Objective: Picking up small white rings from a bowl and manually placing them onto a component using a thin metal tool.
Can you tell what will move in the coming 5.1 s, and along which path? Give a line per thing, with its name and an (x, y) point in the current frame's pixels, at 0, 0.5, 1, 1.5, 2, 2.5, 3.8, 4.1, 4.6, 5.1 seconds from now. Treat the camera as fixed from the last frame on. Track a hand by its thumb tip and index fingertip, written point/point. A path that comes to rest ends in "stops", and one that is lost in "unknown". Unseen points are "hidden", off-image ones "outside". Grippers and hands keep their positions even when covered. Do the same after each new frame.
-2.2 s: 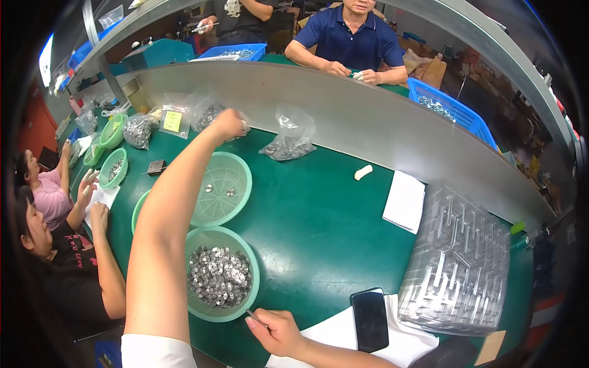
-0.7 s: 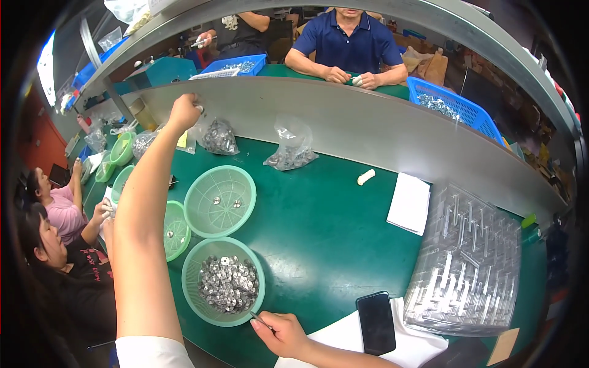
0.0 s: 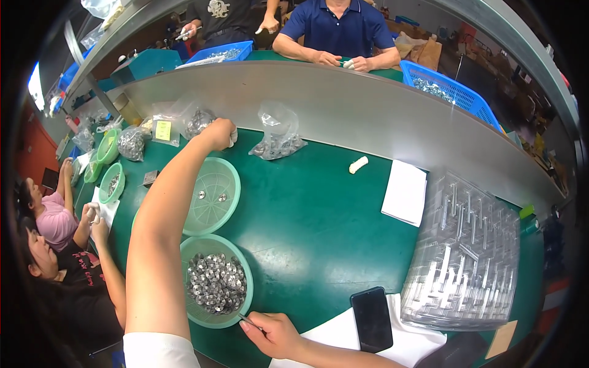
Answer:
thin metal rod tool: (248, 321) (248, 315) (250, 303) (242, 312) (242, 317) (245, 316) (245, 306) (235, 311) (241, 312) (261, 307)
partly filled clear bag of metal parts: (278, 139) (278, 139) (278, 139) (278, 139) (253, 132) (241, 138) (226, 131) stops
left hand: (226, 145)/(232, 140) (165, 205)/(166, 197) (123, 341)/(125, 326) (264, 154)/(259, 118) (232, 99)/(230, 91) (244, 108)/(235, 96) (208, 259)/(204, 237) (227, 288)/(235, 263) (222, 278)/(218, 269) (214, 261)/(211, 251)
right hand: (243, 324)/(252, 330) (245, 321)/(259, 327) (249, 310)/(263, 320) (241, 318)/(253, 324) (239, 321)/(242, 323) (241, 320)/(247, 324) (246, 309)/(251, 316) (240, 317)/(245, 319) (248, 323)/(252, 326) (265, 321)/(286, 328)

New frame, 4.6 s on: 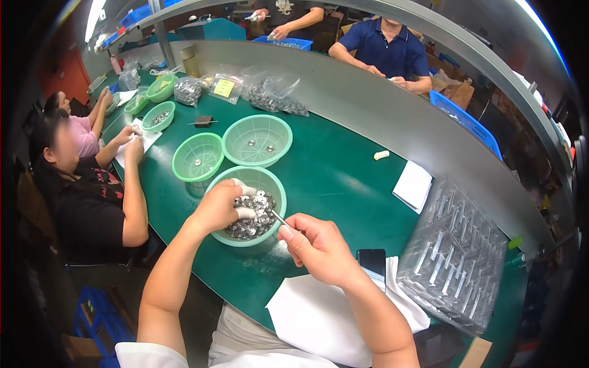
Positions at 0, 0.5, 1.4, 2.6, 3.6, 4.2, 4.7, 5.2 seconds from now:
thin metal rod tool: (280, 219) (305, 208) (306, 204) (307, 216) (314, 223) (317, 221) (331, 212) (323, 226)
small silvery ring: hidden (243, 182) (294, 194) (296, 218) (311, 225) (313, 225) (284, 179) (258, 140)
left hand: (252, 210)/(253, 200) (258, 186)/(258, 177) (288, 206)/(297, 183) (309, 224)/(299, 209) (295, 198)/(323, 224) (309, 220)/(313, 215) (252, 159)/(251, 136) (263, 219)/(266, 206)
right hand: (283, 228)/(282, 238) (306, 218)/(316, 238) (303, 212)/(314, 225) (308, 209)/(316, 226) (319, 223)/(328, 228) (322, 217)/(331, 224) (340, 203)/(348, 214) (327, 215)/(330, 220)

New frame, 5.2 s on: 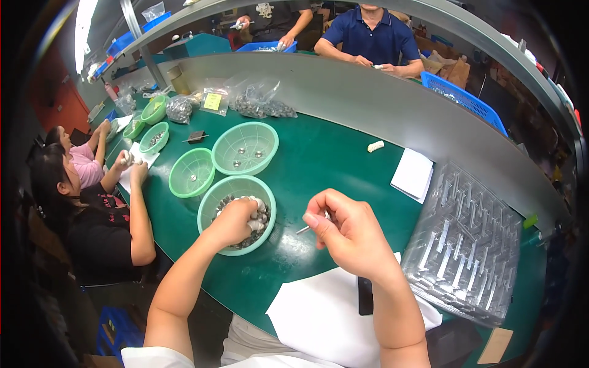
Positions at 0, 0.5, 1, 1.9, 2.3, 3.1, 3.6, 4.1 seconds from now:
thin metal rod tool: (305, 229) (295, 207) (305, 210) (302, 213) (299, 222) (305, 212) (300, 215) (304, 217)
small silvery ring: hidden hidden (290, 204) (293, 215) (290, 222) (201, 164) (188, 185) (188, 185)
left hand: (259, 226)/(260, 213) (261, 200)/(262, 192) (281, 210)/(292, 199) (289, 219)/(289, 203) (294, 225)/(292, 223) (194, 154)/(205, 148) (247, 224)/(247, 203) (248, 215)/(246, 207)
right hand: (307, 217)/(313, 222) (304, 210)/(310, 217) (305, 211)/(310, 215) (310, 213)/(315, 222) (299, 222)/(303, 229) (316, 210)/(321, 211) (312, 213)/(316, 214) (315, 214)/(319, 216)

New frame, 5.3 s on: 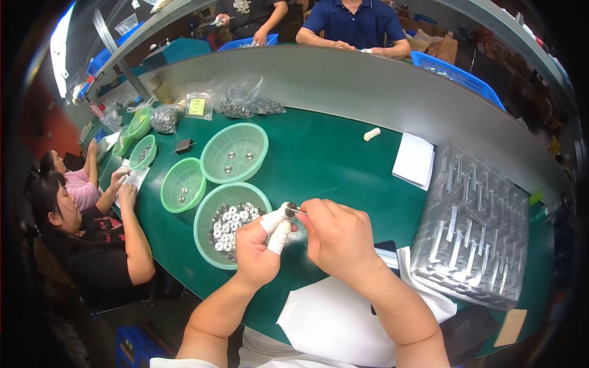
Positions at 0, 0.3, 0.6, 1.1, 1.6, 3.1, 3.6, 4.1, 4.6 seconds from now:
thin metal rod tool: (298, 212) (300, 214) (298, 225) (292, 230) (293, 225) (298, 224) (296, 227) (298, 223) (301, 213)
small silvery ring: (290, 209) (293, 214) (288, 227) (284, 230) (289, 226) hidden (193, 194) stops
left hand: (289, 225)/(291, 210) (293, 227)/(290, 211) (301, 233)/(292, 216) (291, 237)/(288, 235) (256, 206)/(299, 224) (175, 157)/(183, 156) (247, 236)/(248, 219) (240, 194)/(240, 182) (277, 216)/(291, 200)
right hand: (306, 216)/(310, 217) (309, 213)/(313, 215) (307, 221)/(309, 228) (301, 226)/(303, 229) (303, 223)/(311, 224) (312, 220)/(322, 223) (309, 223)/(318, 227) (310, 220)/(320, 223) (306, 213)/(313, 215)

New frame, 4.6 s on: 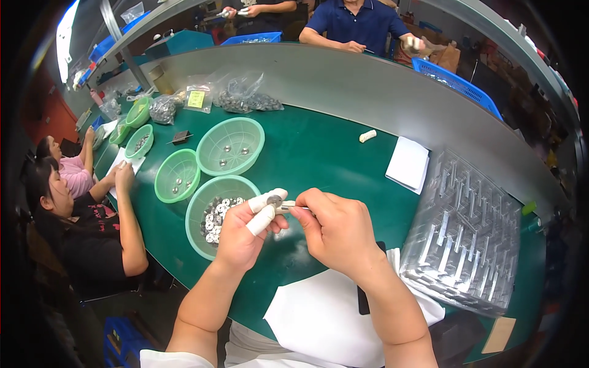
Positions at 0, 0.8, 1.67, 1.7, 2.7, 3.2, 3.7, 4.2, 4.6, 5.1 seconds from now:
thin metal rod tool: (294, 208) (292, 208) (280, 226) (280, 226) (280, 227) (289, 232) (291, 227) (294, 219) (298, 217) (293, 203)
small silvery ring: (274, 201) (281, 207) (274, 224) (274, 224) (269, 228) (279, 239) (257, 196) (240, 162) (231, 140) (231, 140)
left hand: (270, 211)/(284, 195) (281, 227)/(283, 195) (272, 227)/(281, 241) (271, 226)/(282, 241) (280, 236)/(282, 246) (299, 244)/(284, 231) (274, 260)/(270, 257) (223, 166)/(219, 156) (246, 236)/(249, 222) (258, 197)/(264, 190)
right hand: (299, 208)/(305, 211) (296, 209)/(302, 212) (292, 223)/(295, 225) (292, 223)/(295, 225) (289, 223)/(294, 228) (292, 223)/(306, 237) (272, 244)/(285, 247) (307, 209)/(316, 220) (308, 207)/(318, 220) (302, 202)/(312, 211)

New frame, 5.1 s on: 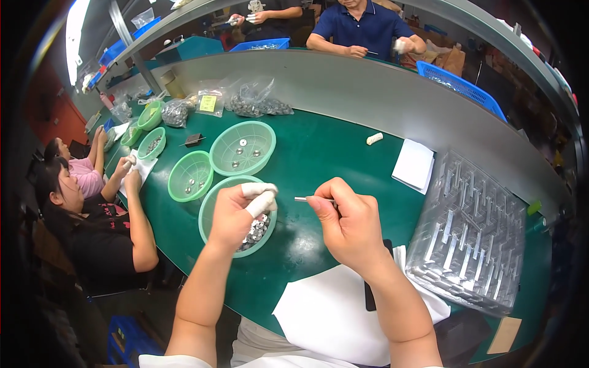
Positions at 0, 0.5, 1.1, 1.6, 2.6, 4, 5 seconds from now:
thin metal rod tool: (303, 199) (301, 198) (306, 200) (312, 205) (299, 205) (305, 211) (299, 222)
small silvery ring: hidden (295, 194) (306, 200) (241, 183) (199, 176) stops
small silvery ring: hidden hidden hidden hidden (279, 200) (297, 211) (291, 225)
left hand: (269, 195)/(275, 188) (289, 210)/(297, 196) (284, 203)/(299, 191) (223, 169)/(241, 164) (272, 201)/(279, 194) (297, 217)/(295, 197) (307, 232)/(297, 216)
right hand: (311, 197)/(320, 206) (305, 201)/(317, 205) (312, 200)/(319, 206) (319, 203)/(330, 208) (308, 203)/(317, 208) (309, 206)/(314, 214) (303, 213)/(314, 227)

